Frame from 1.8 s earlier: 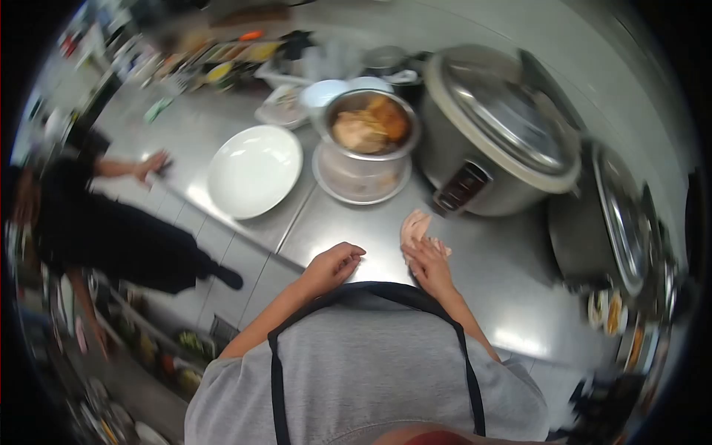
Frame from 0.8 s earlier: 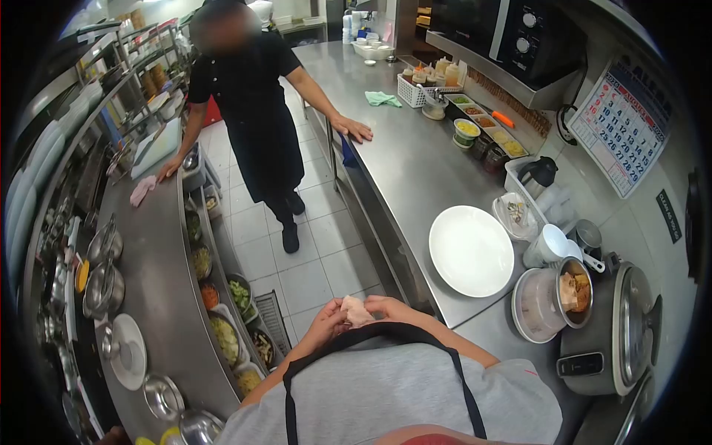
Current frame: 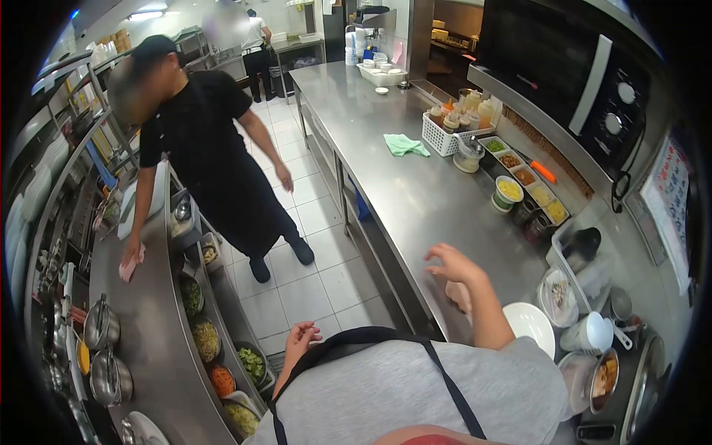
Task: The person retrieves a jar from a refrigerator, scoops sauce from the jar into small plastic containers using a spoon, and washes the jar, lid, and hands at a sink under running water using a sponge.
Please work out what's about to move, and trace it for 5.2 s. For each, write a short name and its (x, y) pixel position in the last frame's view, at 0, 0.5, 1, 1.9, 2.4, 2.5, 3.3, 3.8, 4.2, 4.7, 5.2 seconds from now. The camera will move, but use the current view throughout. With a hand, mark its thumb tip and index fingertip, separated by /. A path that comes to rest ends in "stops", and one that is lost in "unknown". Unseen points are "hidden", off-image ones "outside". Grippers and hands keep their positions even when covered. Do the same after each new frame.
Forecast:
left hand: (311, 328)/(311, 322) (282, 310)/(280, 308) (265, 227)/(265, 226) (429, 364)/(431, 363) outside outside outside unknown
right hand: (427, 271)/(428, 260) (357, 186)/(362, 176) (378, 159)/(386, 153) outside outside outside unknown

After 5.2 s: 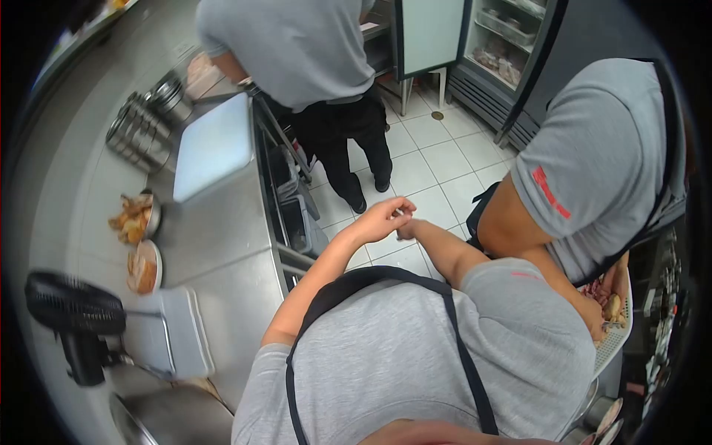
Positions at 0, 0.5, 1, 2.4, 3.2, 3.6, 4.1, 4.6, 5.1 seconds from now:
glass refrigerator door: (652, 163) (652, 163) (652, 163) (652, 163) hidden hidden (682, 201) (684, 229) (684, 205)
left hand: (409, 219)/(412, 213) (391, 80)/(393, 82) (420, 27)/(423, 27) (578, 69)/(578, 69) unknown
right hand: (395, 243)/(400, 238) (403, 181)/(410, 179) (468, 170)/(473, 175) (653, 112)/(657, 109) unknown

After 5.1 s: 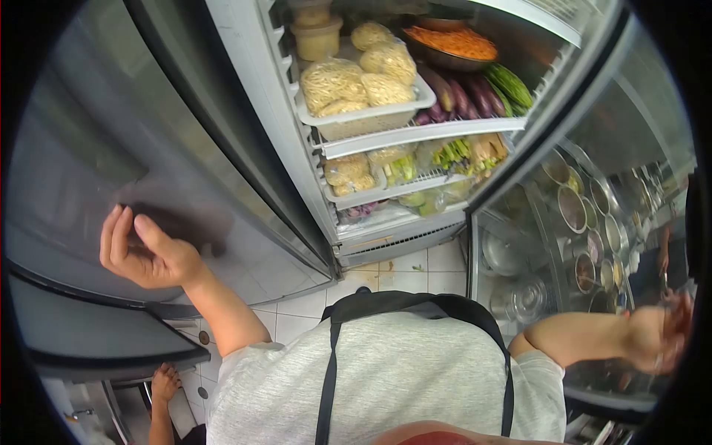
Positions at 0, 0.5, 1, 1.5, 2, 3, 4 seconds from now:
glass refrigerator door: (595, 239) (575, 47) stops
left hand: (135, 216)/(125, 208) (231, 201)/(224, 193) (222, 202)/(221, 197) (219, 199)/(218, 196) (222, 202)/(222, 199) (222, 201)/(222, 203) (379, 174)/(323, 125)

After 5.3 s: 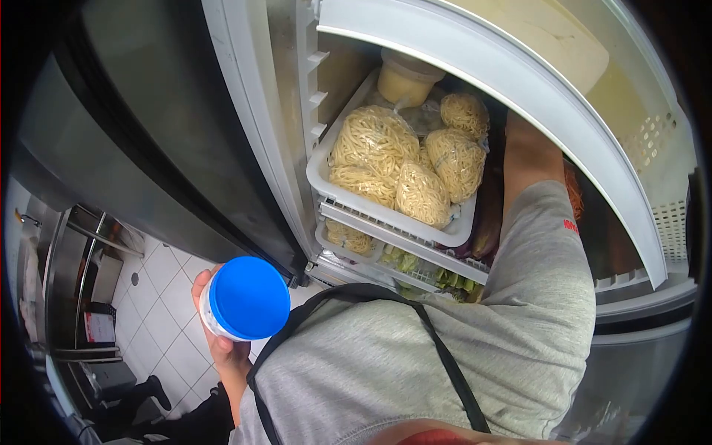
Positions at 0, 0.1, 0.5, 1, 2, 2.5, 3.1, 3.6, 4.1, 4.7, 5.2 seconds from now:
glass refrigerator door: (629, 380) (629, 380) (629, 380) (629, 380) (629, 380) (629, 380) outside outside (90, 426) stops
plastic jar of white sauce: (231, 309) (226, 307) (220, 301) (221, 304) (329, 296) (287, 311) (201, 316) (196, 310) (154, 377) (70, 386) hidden
blue jar lid: (250, 297) (243, 295) (233, 284) (232, 285) (359, 292) (317, 299) (210, 316) (181, 295) (155, 381) (65, 385) hidden
left hand: (225, 338)/(204, 272) (220, 337)/(200, 275) (205, 325)/(193, 269) (200, 318)/(210, 281) (306, 281)/(345, 268) (256, 302)/(296, 286) (180, 290)/(240, 311) (223, 307)/(207, 334) (143, 376)/(178, 411) (70, 400)/(74, 397) unknown

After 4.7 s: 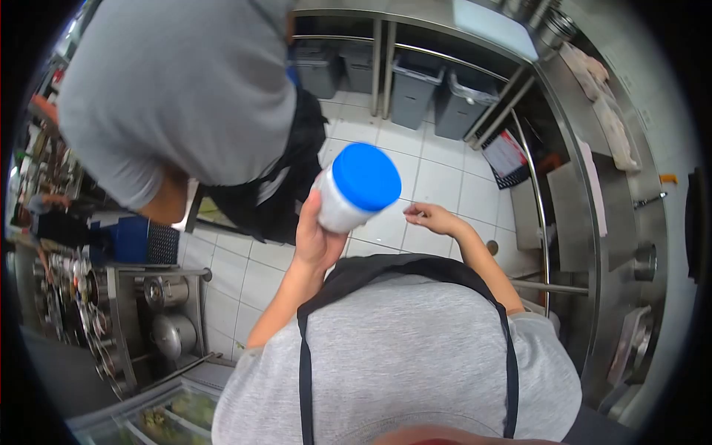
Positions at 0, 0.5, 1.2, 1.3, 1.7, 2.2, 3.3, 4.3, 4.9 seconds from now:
plastic jar of white sauce: (345, 201) (411, 67) outside outside outside outside (164, 52) (118, 84) (111, 91)
blue jar lid: (367, 176) (429, 89) (394, 1) (383, 3) (327, 1) outside (176, 17) (145, 75) (130, 82)
left hand: (302, 188)/(337, 168) (422, 75)/(396, 50) outside outside outside outside (158, 55)/(163, 48) (112, 89)/(117, 83) (106, 95)/(110, 90)
right hand: (407, 218)/(406, 213) (427, 60)/(418, 49) outside outside outside outside (168, 12)/(165, 15) (136, 70)/(137, 72) (122, 77)/(123, 79)

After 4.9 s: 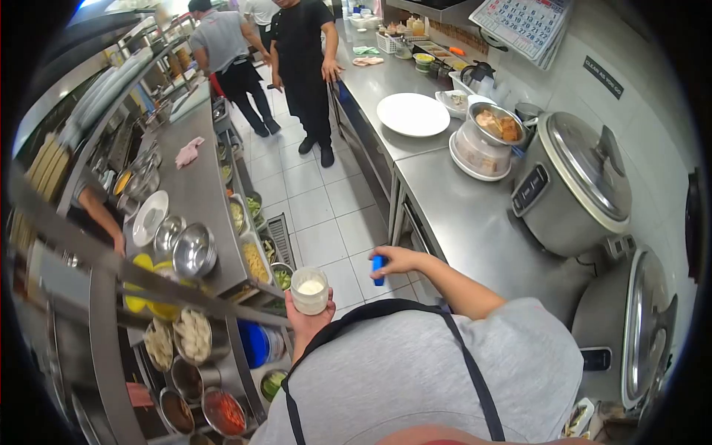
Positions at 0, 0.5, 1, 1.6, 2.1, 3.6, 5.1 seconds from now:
plastic jar of white sauce: (309, 291) (260, 177) (278, 102) (265, 83) (282, 52) (302, 29) (334, 23)
blue jar lid: (378, 270) (329, 175) (364, 77) (373, 55) stops
left hand: (287, 289)/(312, 277) (246, 178)/(263, 168) (267, 101)/(280, 97) (257, 81)/(268, 81) (276, 50)/(285, 48) (295, 27)/(304, 28) (331, 20)/(337, 25)
right hand: (374, 280)/(373, 260) (318, 168)/(320, 157) (347, 64)/(356, 65) (342, 50)/(355, 45) (314, 38)/(325, 38) (361, 23)/(364, 25) (403, 37)/(407, 44)

